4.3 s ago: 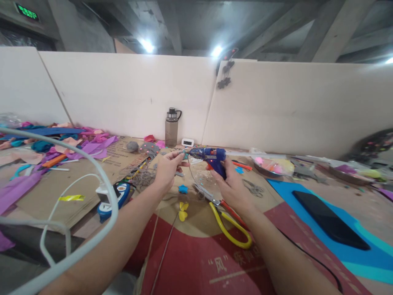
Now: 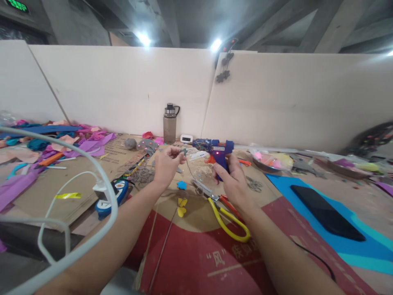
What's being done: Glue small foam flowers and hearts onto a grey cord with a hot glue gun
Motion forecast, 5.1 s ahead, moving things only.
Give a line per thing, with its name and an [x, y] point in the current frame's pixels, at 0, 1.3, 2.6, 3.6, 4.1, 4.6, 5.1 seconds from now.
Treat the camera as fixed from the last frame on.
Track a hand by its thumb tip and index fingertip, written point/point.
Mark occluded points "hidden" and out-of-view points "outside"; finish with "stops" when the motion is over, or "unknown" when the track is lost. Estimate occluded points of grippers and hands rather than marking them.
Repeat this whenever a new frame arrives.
teal foam flower on grey cord: [184, 152] [184, 153] [193, 157] [199, 160] [200, 161] [201, 163] [200, 165]
left hand: [186, 151]/[182, 153] [186, 150]/[183, 151] [193, 157]/[191, 156] [201, 160]/[194, 160] [203, 161]/[199, 160] [204, 163]/[201, 162] [202, 161]/[199, 164]

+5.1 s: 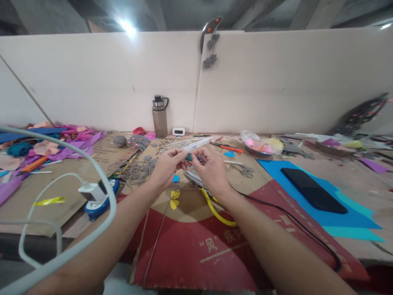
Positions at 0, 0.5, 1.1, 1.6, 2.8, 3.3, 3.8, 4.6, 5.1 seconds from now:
teal foam flower on grey cord: [189, 157] [187, 157] [192, 158] [191, 162] [190, 160] [191, 158] [197, 161] [189, 169] [184, 163]
left hand: [190, 153]/[188, 157] [187, 153]/[186, 157] [192, 155]/[191, 157] [189, 153]/[189, 161] [188, 161]/[186, 159] [192, 159]/[187, 157] [194, 162]/[193, 160] [186, 169]/[185, 172] [183, 164]/[180, 164]
right hand: [194, 156]/[192, 158] [191, 156]/[191, 158] [196, 157]/[195, 158] [197, 159]/[196, 161] [196, 160]/[195, 161] [195, 158]/[198, 161] [200, 159]/[201, 161] [191, 162]/[190, 161] [210, 167]/[212, 168]

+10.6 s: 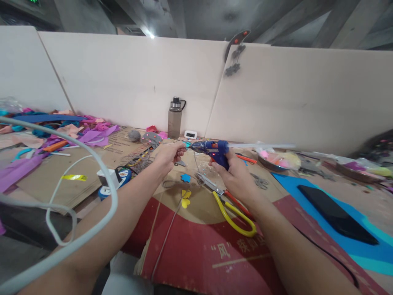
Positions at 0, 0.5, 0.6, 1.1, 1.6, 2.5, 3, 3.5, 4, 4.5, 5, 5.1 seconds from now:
blue hot glue gun: [217, 150] [220, 149] [220, 149] [217, 150] [228, 145] [242, 170] [242, 170] [242, 170] [242, 170] hidden hidden hidden
teal foam flower on grey cord: [188, 145] [188, 145] [188, 145] [189, 146] [186, 145] [204, 150] [205, 151] [203, 150] [205, 151] [207, 152] stops
left hand: [187, 145]/[183, 147] [187, 145]/[183, 146] [187, 145]/[183, 147] [188, 147]/[186, 150] [186, 144]/[183, 147] [201, 152]/[199, 153] [206, 152]/[200, 155] [205, 153]/[198, 154] [210, 154]/[200, 149] [212, 157]/[203, 155] [214, 159]/[209, 154] [215, 160]/[210, 155]

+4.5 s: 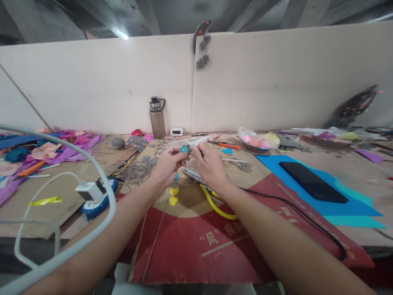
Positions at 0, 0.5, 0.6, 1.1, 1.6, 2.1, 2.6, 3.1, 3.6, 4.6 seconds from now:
teal foam flower on grey cord: [185, 149] [186, 151] [187, 151] [189, 154] [186, 156] [183, 157] [185, 157] [185, 155] [189, 158] [194, 157]
left hand: [190, 154]/[182, 153] [193, 155]/[189, 151] [193, 156]/[189, 152] [195, 158]/[197, 157] [191, 161]/[191, 163] [187, 152]/[184, 154] [187, 152]/[183, 154] [186, 152]/[184, 152] [189, 156]/[186, 155] [162, 142]/[159, 146]
right hand: [193, 146]/[194, 156] [194, 144]/[194, 159] [194, 144]/[194, 160] [194, 144]/[195, 161] [189, 151]/[192, 160] [190, 151]/[191, 155] [190, 153]/[191, 157] [190, 152]/[193, 156] [192, 155]/[192, 156] [197, 154]/[199, 156]

